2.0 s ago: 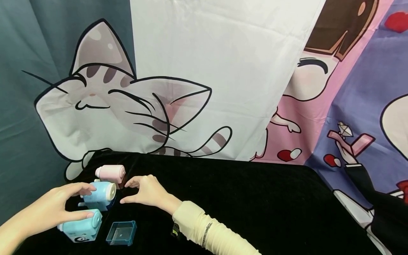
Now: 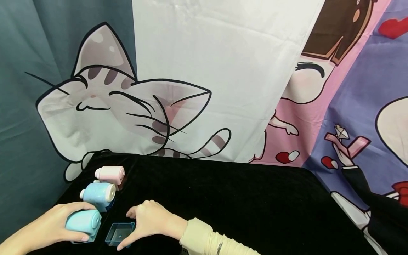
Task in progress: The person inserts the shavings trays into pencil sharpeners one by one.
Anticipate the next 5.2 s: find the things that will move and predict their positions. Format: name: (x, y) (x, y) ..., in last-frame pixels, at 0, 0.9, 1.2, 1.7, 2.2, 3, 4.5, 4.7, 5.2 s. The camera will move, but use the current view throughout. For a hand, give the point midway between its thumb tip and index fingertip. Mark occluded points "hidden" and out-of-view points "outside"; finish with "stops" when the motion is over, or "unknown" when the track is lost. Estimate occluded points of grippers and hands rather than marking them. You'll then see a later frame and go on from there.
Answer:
transparent teal shavings tray: (120, 234) (120, 234) (120, 234) (118, 232) (117, 230) (113, 227) (109, 225) stops
right hand: (121, 234) (122, 237) (123, 238) (120, 235) (120, 232) (115, 230) (109, 229) stops

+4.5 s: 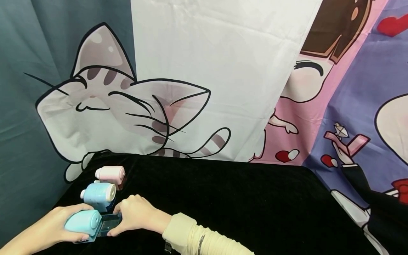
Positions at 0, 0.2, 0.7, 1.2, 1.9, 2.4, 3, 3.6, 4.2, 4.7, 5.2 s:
right hand: (109, 229) (109, 228) (109, 227) (104, 230) (102, 231) (101, 231) (100, 230) (103, 231) (101, 232) stops

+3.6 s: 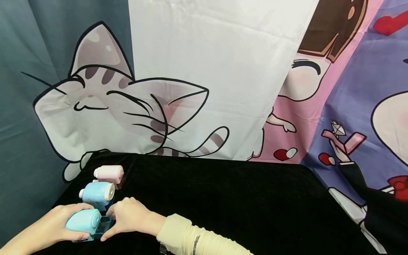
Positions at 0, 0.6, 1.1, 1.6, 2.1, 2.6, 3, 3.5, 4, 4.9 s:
right hand: (102, 230) (100, 231) (99, 231) (97, 231) (96, 233) (98, 235) (98, 234) (96, 235) (95, 234) (93, 233)

